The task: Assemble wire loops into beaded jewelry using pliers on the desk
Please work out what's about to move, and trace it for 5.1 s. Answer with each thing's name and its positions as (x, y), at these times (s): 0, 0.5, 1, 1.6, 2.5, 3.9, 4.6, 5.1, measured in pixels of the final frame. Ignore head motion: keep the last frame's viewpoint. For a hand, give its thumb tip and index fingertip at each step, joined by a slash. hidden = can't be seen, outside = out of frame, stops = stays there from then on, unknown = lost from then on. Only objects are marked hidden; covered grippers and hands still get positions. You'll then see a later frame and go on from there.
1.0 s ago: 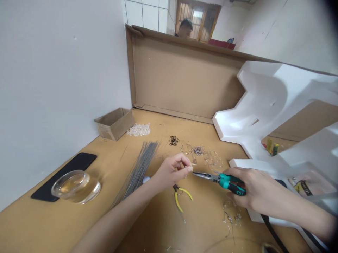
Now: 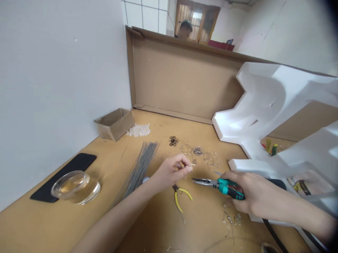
teal-handled needle-nose pliers: (222, 186) (207, 194) (204, 195) stops
small metal jewelry pin: (192, 165) (182, 157) (183, 162) (189, 161) (196, 160) (197, 161) stops
silver wire hoop: hidden (176, 172) (176, 172) (177, 171) (178, 169) (188, 178) (191, 177) (191, 176)
left hand: (191, 168)/(187, 169) (184, 158)/(180, 159) (183, 163)/(180, 163) (184, 171)/(184, 166) (176, 166)/(173, 163) (188, 171)/(188, 172) (189, 168)/(191, 169) (188, 166)/(190, 169)
right hand: (233, 196)/(229, 193) (207, 200)/(209, 190) (201, 190)/(204, 184) (184, 167)/(181, 164) (199, 159)/(197, 160) (201, 162)/(199, 163) stops

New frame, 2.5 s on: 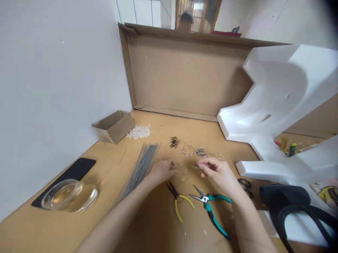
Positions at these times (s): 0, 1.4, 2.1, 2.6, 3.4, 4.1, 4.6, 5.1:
silver wire hoop: (178, 174) (185, 188) (189, 187) stops
left hand: (176, 170)/(173, 167) (185, 179)/(186, 180) (187, 176)/(190, 177) (185, 174)/(189, 177) (185, 173)/(187, 177) (188, 179)/(189, 181) (189, 175)/(192, 179) (191, 182)/(191, 181)
right hand: (199, 165)/(197, 166) (201, 169)/(199, 170) (200, 172)/(199, 174) (200, 173)/(198, 172) (203, 172)/(203, 171) (204, 171)/(203, 170) (205, 171)/(203, 169) (202, 173)/(199, 171)

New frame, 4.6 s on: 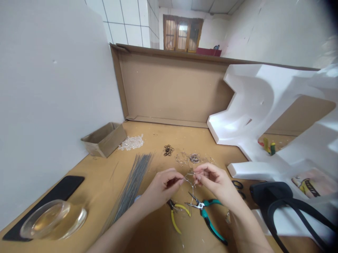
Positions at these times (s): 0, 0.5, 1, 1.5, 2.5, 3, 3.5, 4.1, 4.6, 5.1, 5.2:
teal-handled needle-nose pliers: (204, 208) (204, 208) (204, 208) (204, 208) (204, 209) (220, 198) (207, 208) (204, 200) stops
small metal jewelry pin: (191, 174) (190, 175) (189, 175) (191, 174) (184, 175) (184, 175) (183, 177) hidden hidden hidden hidden
silver wire hoop: (183, 193) (183, 193) (183, 194) (184, 195) (177, 192) (176, 190) (173, 192) (174, 194) stops
left hand: (182, 180)/(185, 185) (185, 187)/(185, 187) (186, 191)/(183, 185) (186, 183)/(191, 184) (178, 176)/(181, 181) (176, 176)/(178, 182) (176, 178)/(176, 181) (178, 180)/(177, 184) stops
right hand: (196, 174)/(194, 173) (193, 177)/(191, 176) (192, 177)/(191, 176) (194, 175)/(193, 174) (220, 232)/(206, 200) (227, 221)/(212, 197) (213, 232)/(201, 209) (215, 219)/(204, 193) (215, 221)/(205, 196) stops

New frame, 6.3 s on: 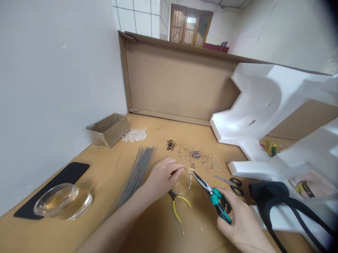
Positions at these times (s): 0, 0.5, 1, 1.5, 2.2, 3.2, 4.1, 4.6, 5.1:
teal-handled needle-nose pliers: (215, 196) (217, 196) (216, 197) (215, 198) (219, 203) (220, 205) (199, 193) (210, 179) (205, 187)
silver wire hoop: (182, 183) (183, 185) (184, 184) (182, 188) (182, 193) (183, 194) (184, 200) (186, 204) (187, 204)
left hand: (181, 168)/(182, 176) (183, 172)/(187, 174) (184, 179)/(192, 171) (180, 182)/(193, 182) (188, 186)/(193, 186) (190, 183)/(193, 189) (193, 190)/(195, 192) (194, 193)/(198, 196) (195, 193)/(200, 198)
right hand: (225, 216)/(213, 191) (224, 213)/(213, 191) (226, 215)/(212, 192) (225, 216)/(212, 193) (229, 222)/(215, 198) (232, 226)/(214, 200) (201, 201)/(197, 185) (206, 193)/(203, 181) (204, 196)/(199, 186)

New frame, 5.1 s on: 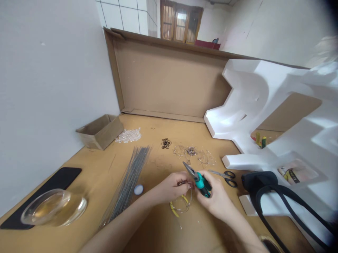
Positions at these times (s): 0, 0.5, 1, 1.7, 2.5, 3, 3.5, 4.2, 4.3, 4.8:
teal-handled needle-nose pliers: (199, 181) (204, 179) (207, 188) (210, 186) (209, 185) (206, 188) (208, 177) (217, 199) (219, 204) (217, 205)
left hand: (190, 187)/(194, 192) (191, 190)/(194, 191) (192, 190)/(195, 190) (193, 193)/(195, 193) (193, 195)/(195, 195) (193, 193)/(195, 193) (193, 196)/(195, 199) (191, 182)/(189, 187) (190, 181)/(189, 186) (191, 183)/(190, 189)
right hand: (198, 190)/(193, 180) (197, 188)/(197, 180) (198, 192)/(198, 186) (200, 192)/(201, 186) (200, 194)/(200, 187) (199, 196)/(198, 189) (198, 188)/(200, 181) (213, 210)/(207, 192) (220, 218)/(211, 198) (226, 218)/(224, 218)

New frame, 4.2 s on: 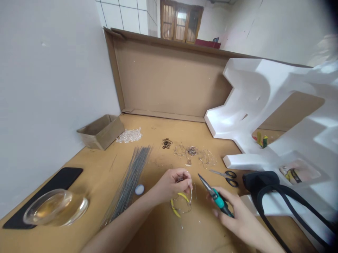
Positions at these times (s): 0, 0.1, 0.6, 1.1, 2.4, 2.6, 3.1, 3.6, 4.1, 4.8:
teal-handled needle-nose pliers: (218, 199) (220, 204) (218, 205) (218, 206) (217, 207) (217, 206) (217, 206) (217, 207) (222, 201) (203, 196)
silver wire hoop: (182, 199) (181, 197) (182, 200) (181, 201) (181, 198) (181, 197) (181, 197) (181, 197) (180, 189) (181, 181)
left hand: (192, 183)/(190, 187) (191, 181)/(190, 186) (192, 184)/(191, 189) (192, 183)/(191, 189) (191, 182)/(189, 189) (191, 182)/(189, 188) (190, 181)/(188, 188) (191, 182)/(189, 190) (190, 174)/(188, 179) (182, 162)/(189, 167)
right hand: (214, 210)/(208, 192) (222, 218)/(212, 198) (228, 218)/(225, 218) (228, 219)/(226, 220) (224, 221)/(222, 224) (224, 221)/(221, 223) (223, 222)/(221, 223) (226, 221)/(226, 222) (223, 212)/(218, 211) (205, 201)/(202, 186)

